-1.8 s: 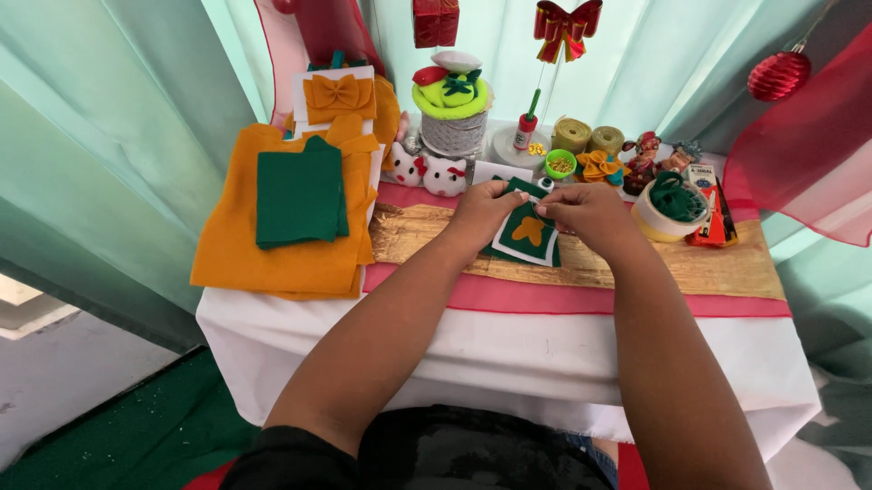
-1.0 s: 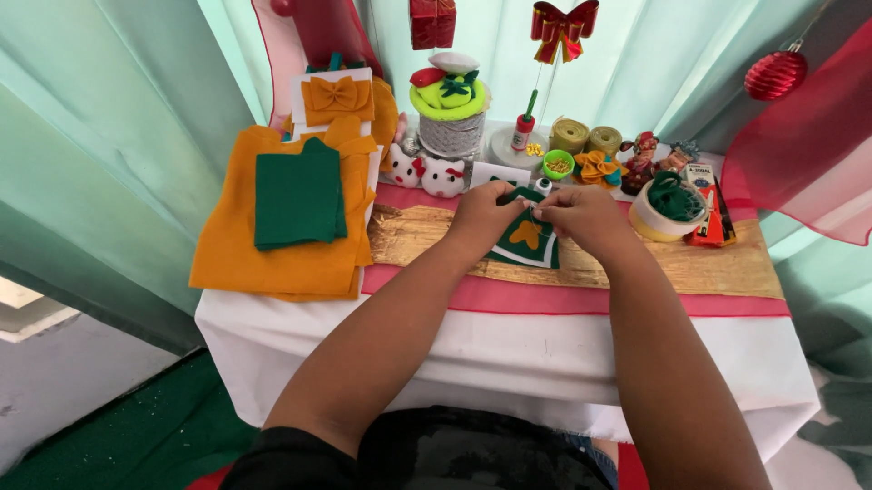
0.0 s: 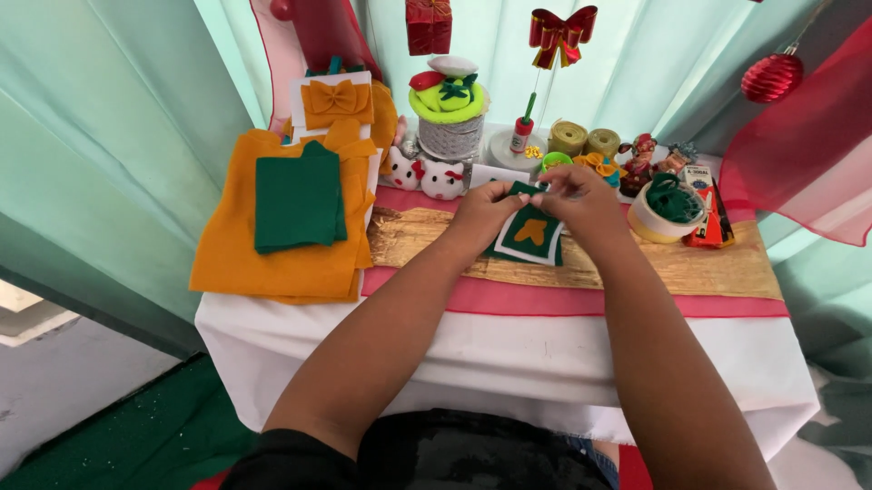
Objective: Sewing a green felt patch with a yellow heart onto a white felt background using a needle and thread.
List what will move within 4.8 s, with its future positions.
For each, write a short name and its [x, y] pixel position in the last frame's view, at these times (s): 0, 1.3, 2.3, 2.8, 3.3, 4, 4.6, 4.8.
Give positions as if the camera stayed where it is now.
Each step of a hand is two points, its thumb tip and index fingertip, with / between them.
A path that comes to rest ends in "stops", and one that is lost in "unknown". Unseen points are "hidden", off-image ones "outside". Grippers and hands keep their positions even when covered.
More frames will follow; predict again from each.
green and white felt patch with yellow heart: [529, 230] [544, 240] [543, 244] [539, 240] [541, 242] [540, 239] [530, 237] [530, 236]
sewing needle with white thread: [530, 199] hidden [575, 180] hidden hidden hidden hidden hidden
left hand: [532, 200]/[535, 199] [550, 214]/[549, 210] [550, 221]/[551, 218] [545, 211]/[546, 213] [546, 211]/[550, 211] [543, 212]/[544, 211] [530, 207]/[532, 207] [531, 205]/[533, 205]
right hand: [533, 203]/[540, 182] [580, 173]/[574, 183] [611, 164]/[617, 167] [557, 207]/[546, 202] [550, 196]/[554, 203] [559, 194]/[551, 194] [553, 214]/[537, 202] [551, 215]/[536, 203]

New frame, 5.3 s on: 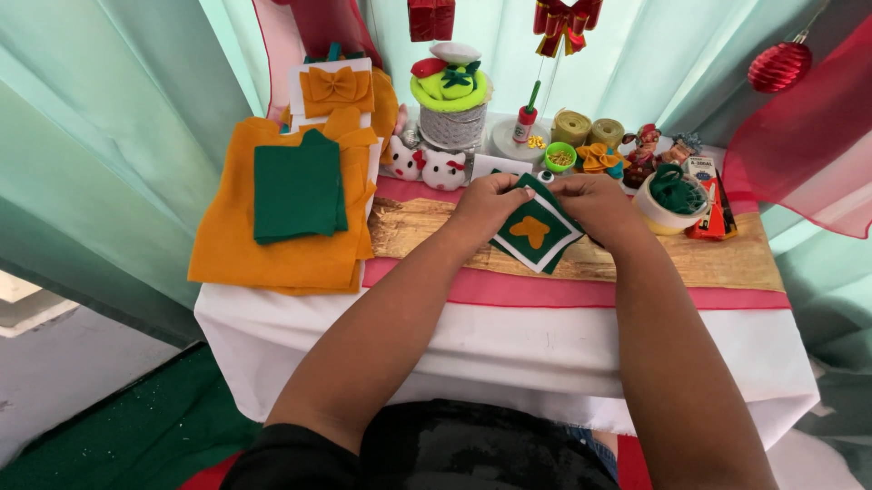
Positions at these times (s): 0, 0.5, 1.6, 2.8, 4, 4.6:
sewing needle with white thread: hidden hidden hidden hidden [551, 176] [534, 195]
right hand: [548, 205]/[535, 195] [550, 206]/[534, 196] [545, 203]/[537, 198] [557, 195]/[545, 172] [566, 178]/[558, 172] [545, 199]/[538, 194]

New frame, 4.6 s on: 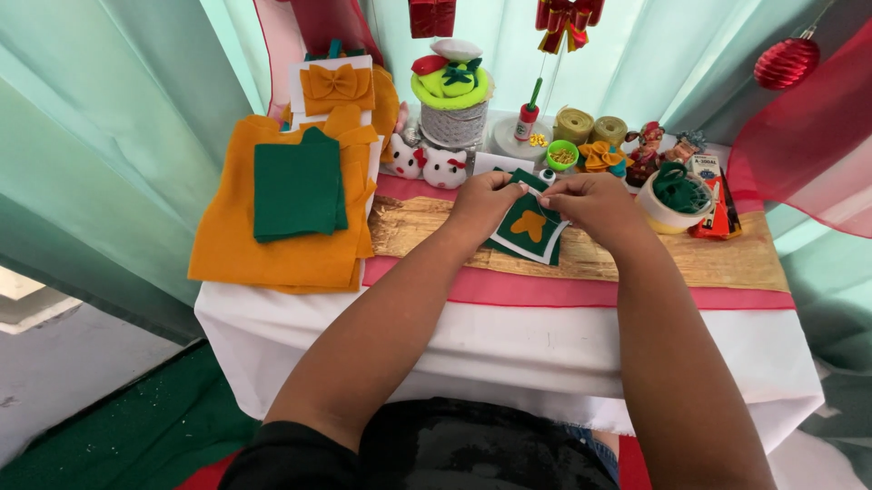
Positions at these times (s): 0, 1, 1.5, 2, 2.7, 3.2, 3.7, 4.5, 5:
green and white felt patch with yellow heart: [529, 222] [529, 222] [549, 222] [546, 228] [548, 234] [547, 233] [542, 229] stops
sewing needle with white thread: [535, 193] [534, 193] [561, 180] [560, 184] [600, 160] [590, 169] hidden hidden hidden
left hand: [526, 192]/[531, 193] [529, 191]/[527, 191] [556, 196]/[554, 190] [556, 204]/[553, 201] [562, 210]/[559, 210] [556, 206]/[557, 206] [545, 193]/[549, 191] stops
right hand: [546, 198]/[539, 193] [543, 199]/[539, 177] [566, 172]/[564, 179] [575, 172]/[570, 179] [641, 148]/[643, 155] [620, 146]/[627, 149] [550, 193]/[559, 200] [550, 185]/[551, 189] [562, 176]/[550, 184]

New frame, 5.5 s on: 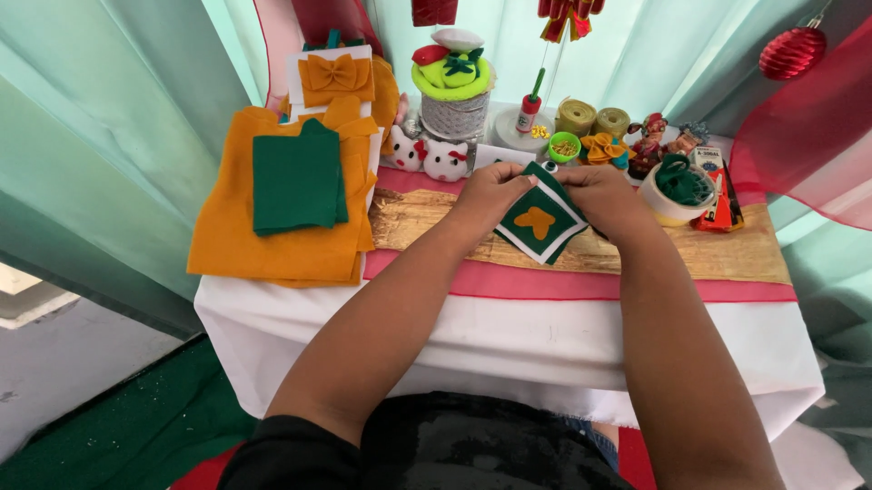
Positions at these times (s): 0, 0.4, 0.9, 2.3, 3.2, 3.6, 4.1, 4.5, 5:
sewing needle with white thread: hidden hidden hidden hidden [538, 180] [568, 164] [572, 179] [540, 175] [544, 175]
right hand: [553, 198]/[538, 186] [548, 194]/[536, 187] [545, 190]/[538, 184] [545, 194]/[539, 185] [539, 184]/[541, 171] [603, 155]/[607, 145] [601, 151]/[595, 143] [553, 172]/[547, 171] [551, 174]/[549, 162]

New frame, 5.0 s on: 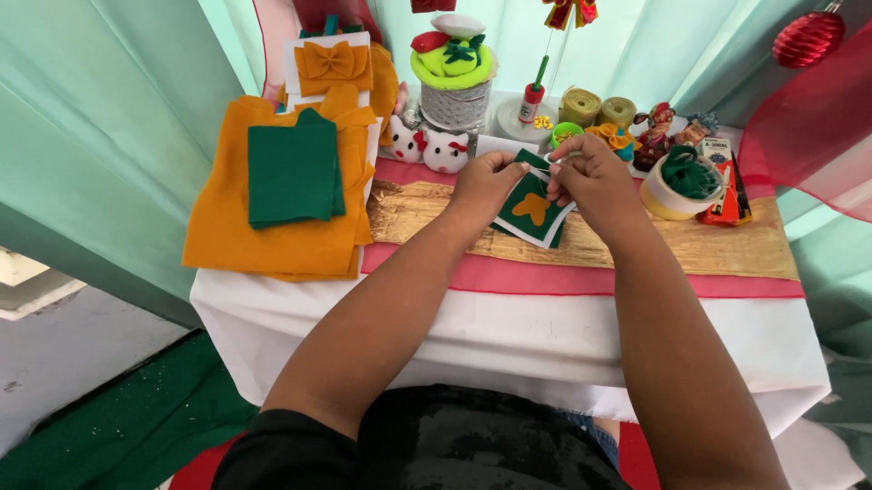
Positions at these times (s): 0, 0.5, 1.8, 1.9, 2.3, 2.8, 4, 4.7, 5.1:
green and white felt patch with yellow heart: [531, 206] [532, 205] [536, 197] [539, 200] [545, 211] [548, 219] [549, 225] [543, 216] [537, 212]
sewing needle with white thread: [548, 167] [548, 167] [561, 147] [574, 150] hidden hidden [587, 144] [553, 161] hidden
left hand: [530, 168]/[531, 172] [529, 169]/[531, 172] [535, 167]/[536, 164] [540, 168]/[541, 161] [550, 172]/[546, 167] [556, 184]/[554, 175] [563, 195]/[562, 197] [553, 182]/[552, 182] [545, 176]/[544, 177]
right hand: [554, 167]/[553, 155] [555, 166]/[553, 157] [571, 139]/[568, 144] [579, 142]/[576, 155] [557, 168]/[550, 170] [549, 171]/[552, 181] [629, 126]/[627, 127] [570, 170]/[563, 161] [559, 185]/[547, 175]

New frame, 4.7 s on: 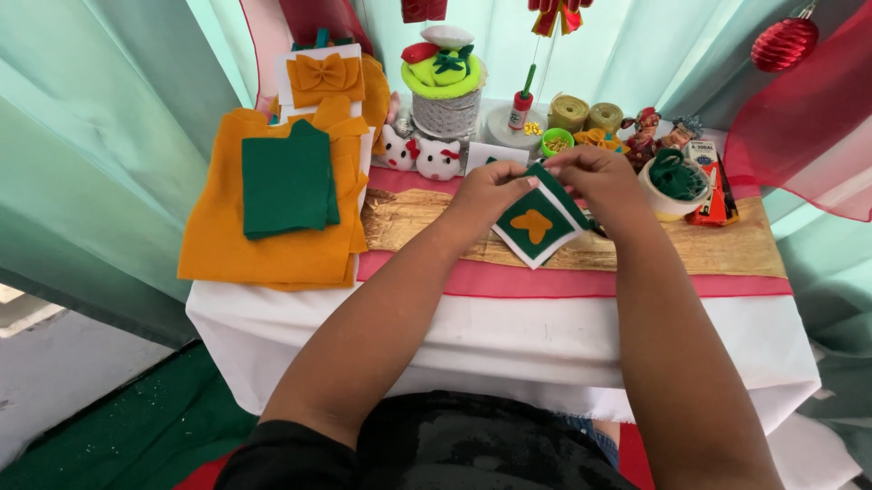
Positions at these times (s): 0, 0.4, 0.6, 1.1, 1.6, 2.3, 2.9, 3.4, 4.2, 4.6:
green and white felt patch with yellow heart: [535, 220] [529, 216] [529, 217] [529, 216] [528, 216] [528, 219] [521, 208] stops
sewing needle with white thread: [544, 166] hidden hidden hidden hidden [528, 179] [565, 167] [531, 176] stops
left hand: [544, 186]/[544, 187] [536, 180]/[535, 182] [535, 181]/[533, 183] [534, 180]/[534, 182] [534, 179]/[534, 180] [534, 180]/[532, 188] [519, 171]/[516, 174] [524, 171]/[525, 171] stops
right hand: [560, 175]/[553, 165] [551, 189]/[538, 180] [552, 189]/[541, 181] [551, 191]/[540, 183] [545, 190]/[536, 184] [534, 191]/[530, 170] [592, 159]/[590, 147] [541, 183]/[538, 177] stops

